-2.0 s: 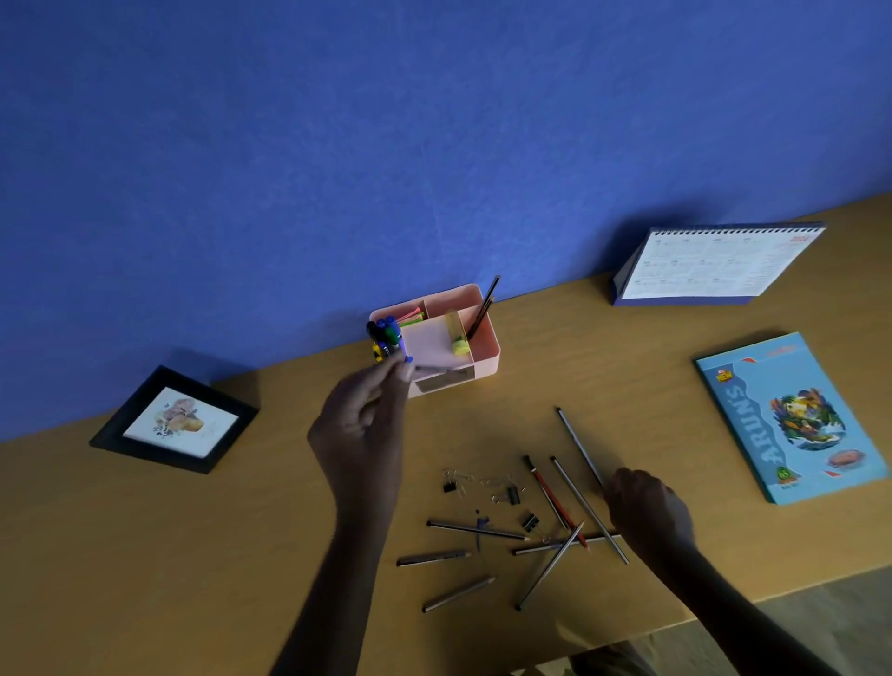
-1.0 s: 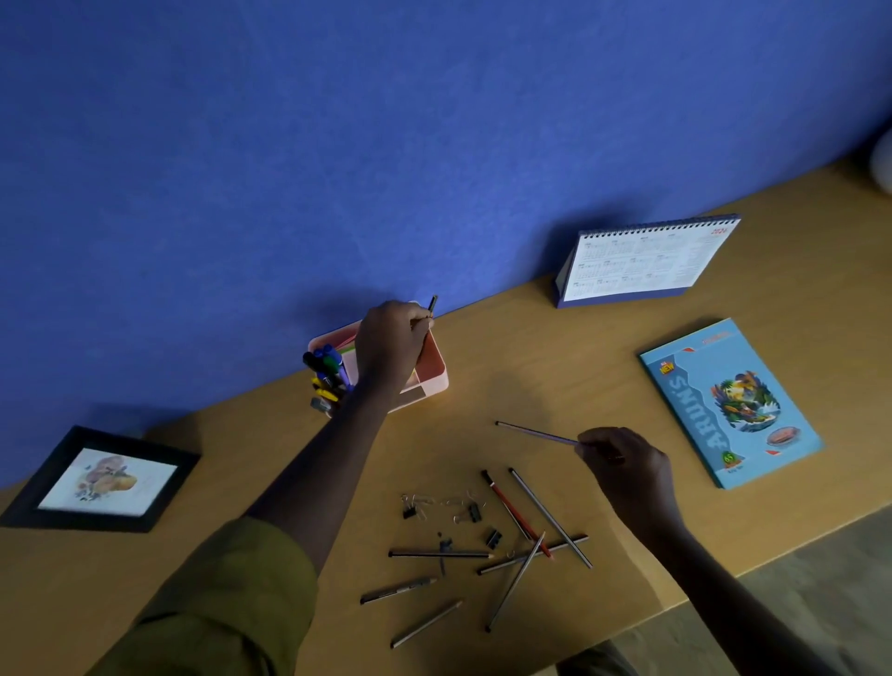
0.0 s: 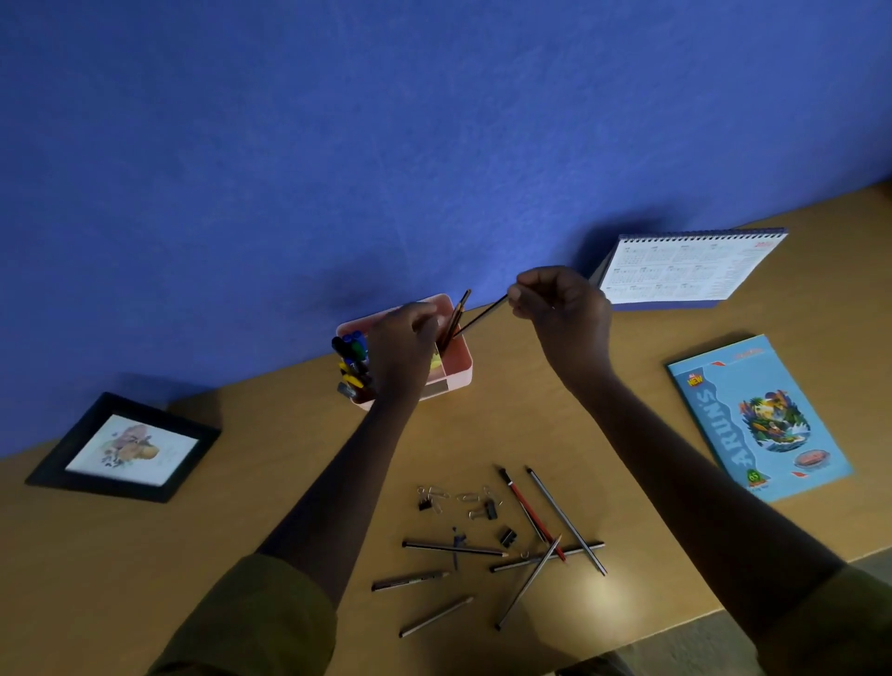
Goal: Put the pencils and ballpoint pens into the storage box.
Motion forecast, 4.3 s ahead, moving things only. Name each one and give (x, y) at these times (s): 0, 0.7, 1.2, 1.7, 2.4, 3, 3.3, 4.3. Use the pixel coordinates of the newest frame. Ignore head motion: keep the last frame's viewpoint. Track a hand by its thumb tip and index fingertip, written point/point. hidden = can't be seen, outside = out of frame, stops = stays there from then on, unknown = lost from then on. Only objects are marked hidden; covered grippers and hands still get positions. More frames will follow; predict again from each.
grey striped pencil: (482, 315) (451, 327) hidden hidden hidden hidden hidden hidden
grey striped pencil: (566, 521) (566, 521) (566, 521) (569, 523) (597, 453) (473, 320) (451, 318) (453, 327)
left hand: (428, 312)/(433, 315) (474, 425)/(471, 415) (562, 488)/(571, 475) (595, 548)/(599, 547) (595, 450)/(599, 436) (454, 296)/(449, 283) (443, 293)/(441, 288) (452, 306)/(446, 308)
right hand: (517, 290)/(524, 285) (470, 300)/(473, 299) (499, 323)/(507, 321) (577, 410)/(585, 405) (614, 534)/(601, 505) (604, 533)/(590, 521) (607, 533)/(592, 519) (607, 559)/(596, 538)

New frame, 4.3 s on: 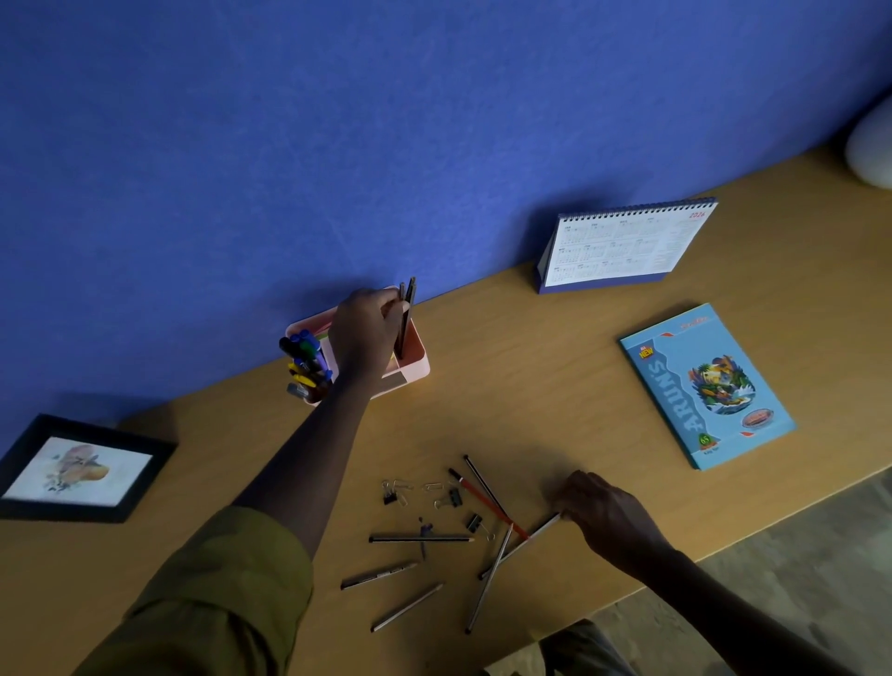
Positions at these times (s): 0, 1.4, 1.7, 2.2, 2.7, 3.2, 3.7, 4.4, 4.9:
black and silver striped pencil: (523, 544) (456, 364) (423, 321) (403, 335) hidden hidden hidden hidden hidden
black and silver striped pencil: (489, 578) (441, 587) (442, 588) (442, 590) (430, 581) (431, 548) (432, 418) (404, 341) hidden
red pencil: (491, 506) (491, 506) (491, 506) (491, 506) (491, 506) (491, 506) (491, 506) (412, 507) (385, 496)
left hand: (398, 297)/(394, 300) (430, 525)/(421, 528) (434, 527)/(426, 526) (440, 538)/(429, 536) (430, 529)/(431, 530) (443, 494)/(434, 494) (435, 493)/(425, 495) (439, 529)/(426, 533) (401, 516)/(396, 524)
right hand: (571, 532)/(559, 513) (517, 340)/(512, 329) (463, 287)/(464, 283) (425, 299)/(421, 303) (430, 322)/(438, 314) (438, 477)/(435, 477) (462, 378)/(456, 379) (423, 316)/(420, 322) (426, 317)/(433, 297)

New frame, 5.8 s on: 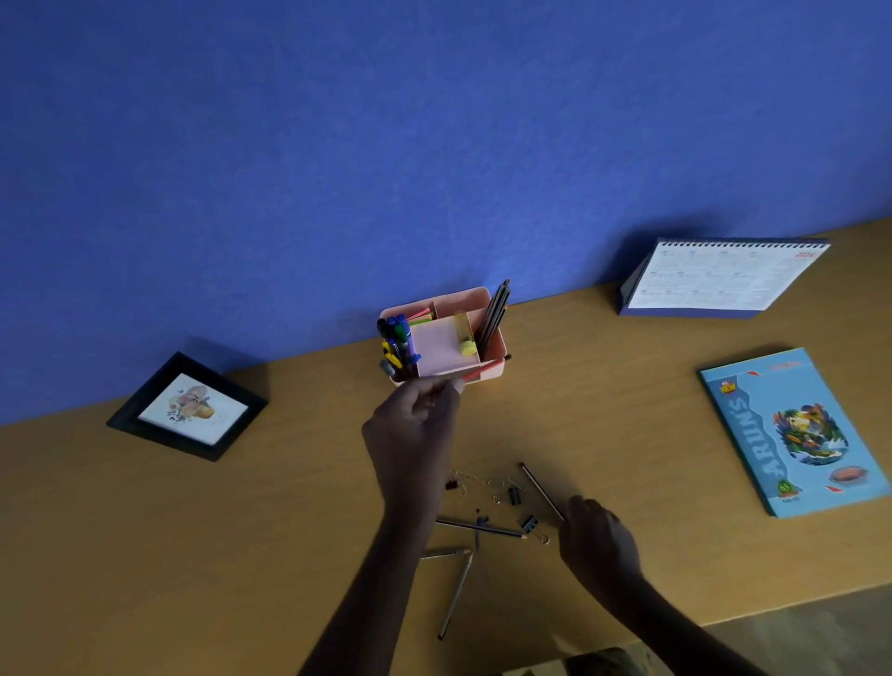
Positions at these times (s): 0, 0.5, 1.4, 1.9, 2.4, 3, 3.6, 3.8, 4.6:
red pencil: (467, 368) (482, 328) (491, 324) (482, 319) (473, 314) stops
dark striped pencil: (544, 493) (580, 454) (581, 416) (522, 321) (485, 329) (479, 338) hidden hidden hidden
short striped pencil: (436, 553) (436, 553) (436, 553) (436, 553) (436, 553) (441, 550) (450, 543) (458, 502) (485, 333)
left hand: (453, 384)/(446, 380) (461, 304)/(464, 299) (486, 294)/(480, 297) (463, 302)/(469, 321) (430, 451)/(431, 442) (452, 565)/(448, 548) (453, 537)/(453, 537) (465, 500)/(462, 497) (498, 507)/(494, 490)
right hand: (565, 520)/(566, 519) (603, 485)/(604, 487) (599, 426)/(591, 414) (550, 315)/(547, 314) (513, 308)/(510, 320) (511, 323)/(512, 327) (507, 424)/(505, 419) (483, 466)/(482, 455) (526, 303)/(524, 305)

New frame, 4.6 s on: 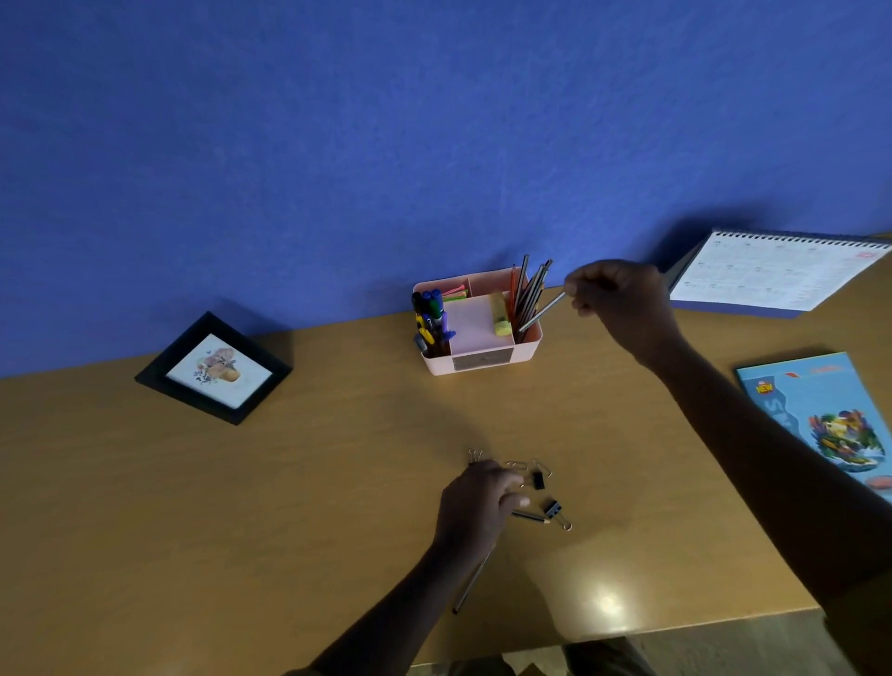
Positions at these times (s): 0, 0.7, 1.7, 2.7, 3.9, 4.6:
short striped pencil: (544, 311) (525, 326) hidden hidden hidden hidden
black and silver striped pencil: (524, 516) (497, 512) (505, 394) (547, 303) hidden hidden
short grey pencil: (472, 578) (472, 578) (472, 578) (478, 574) (495, 453) (545, 321)
left hand: (526, 490)/(521, 473) (517, 524)/(519, 519) (496, 405)/(495, 395) (501, 565)/(478, 550) (495, 462)/(489, 457) (484, 436)/(483, 428)
right hand: (575, 285)/(572, 287) (528, 306)/(526, 310) (518, 375)/(519, 378) (584, 265)/(582, 273) (511, 407)/(508, 407) (570, 305)/(562, 310)

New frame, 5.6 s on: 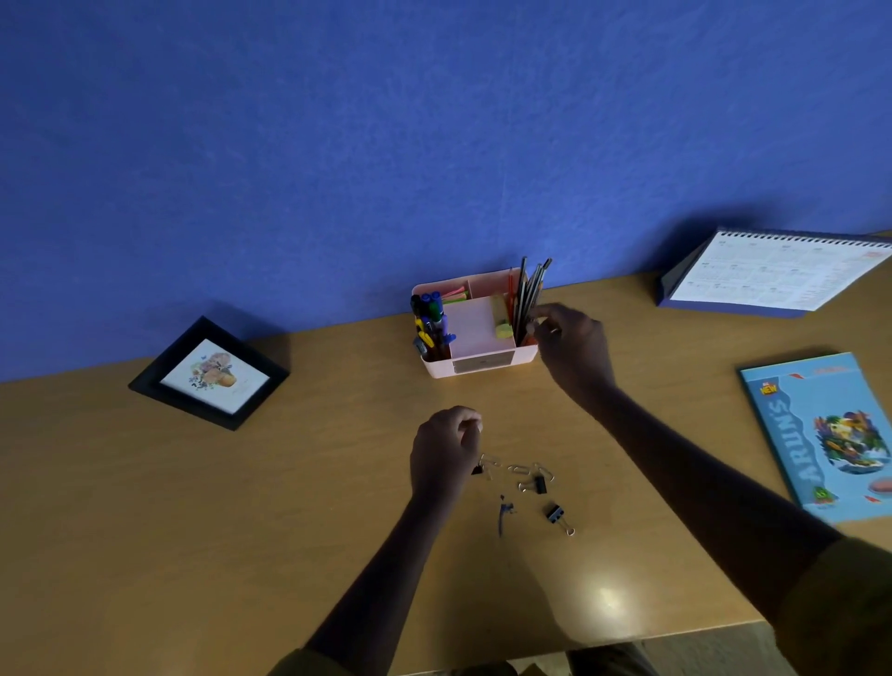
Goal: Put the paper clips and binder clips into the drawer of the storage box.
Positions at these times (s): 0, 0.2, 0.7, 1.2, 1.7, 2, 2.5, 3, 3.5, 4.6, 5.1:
small translucent drawer: (482, 362) (482, 362) (484, 362) (483, 369) (488, 391) stops
black binder clip: (555, 514) (555, 514) (555, 514) (555, 514) (555, 514) (555, 514) (553, 517) (535, 458) (481, 395) (491, 389) (491, 389)
small black binder clip: (478, 470) (478, 470) (478, 470) (478, 470) (478, 470) (478, 470) (476, 473) (465, 490) (450, 503) hidden hidden
left hand: (474, 422)/(478, 414) (465, 412)/(465, 384) (445, 413)/(441, 354) (446, 414)/(443, 356) (437, 404)/(440, 353) (449, 446)/(453, 419) (476, 476)/(473, 447) (468, 491)/(460, 465) (452, 513)/(455, 505) (478, 402)/(478, 395) (481, 410)/(478, 418)
right hand: (537, 324)/(532, 317) (505, 390)/(498, 381) (499, 405)/(485, 352) (500, 413)/(488, 370) (499, 450)/(495, 407) (537, 455)/(535, 445) (547, 524)/(555, 510) (528, 459)/(542, 455) (484, 399)/(488, 378) (539, 491)/(539, 469) (547, 499)/(545, 478)

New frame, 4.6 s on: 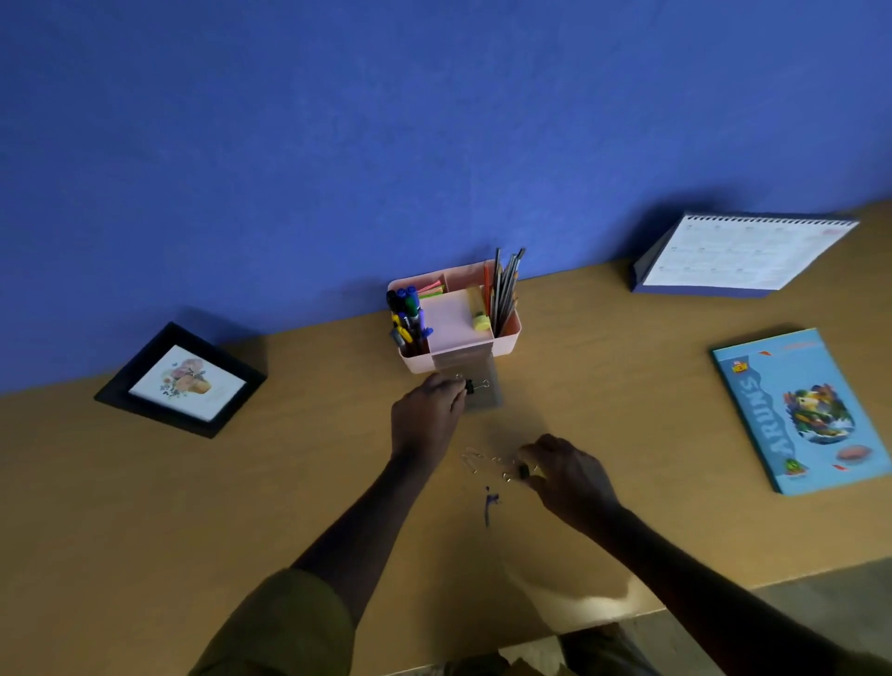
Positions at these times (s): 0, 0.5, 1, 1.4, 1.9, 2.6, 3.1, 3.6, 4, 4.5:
small translucent drawer: (471, 379) (471, 379) (471, 379) (471, 379) (471, 379) (468, 372) (462, 358) stops
black binder clip: (523, 471) (533, 473) (515, 398) (487, 386) (481, 379) (481, 379) hidden hidden hidden hidden
left hand: (460, 395)/(460, 388) (464, 403)/(461, 412) (463, 396)/(458, 397) (443, 396)/(437, 395) (428, 410)/(435, 418) (429, 395)/(444, 399) (444, 372)/(441, 371) (433, 375)/(426, 363) (430, 383)/(424, 366) (448, 380)/(444, 364)
right hand: (525, 481)/(524, 458) (533, 488)/(530, 467) (508, 412)/(510, 392) (495, 393)/(489, 374) (494, 383)/(500, 379) (507, 376)/(499, 382) (482, 376)/(484, 354) (461, 377)/(465, 358) (459, 373)/(464, 356) (461, 370)/(460, 359)

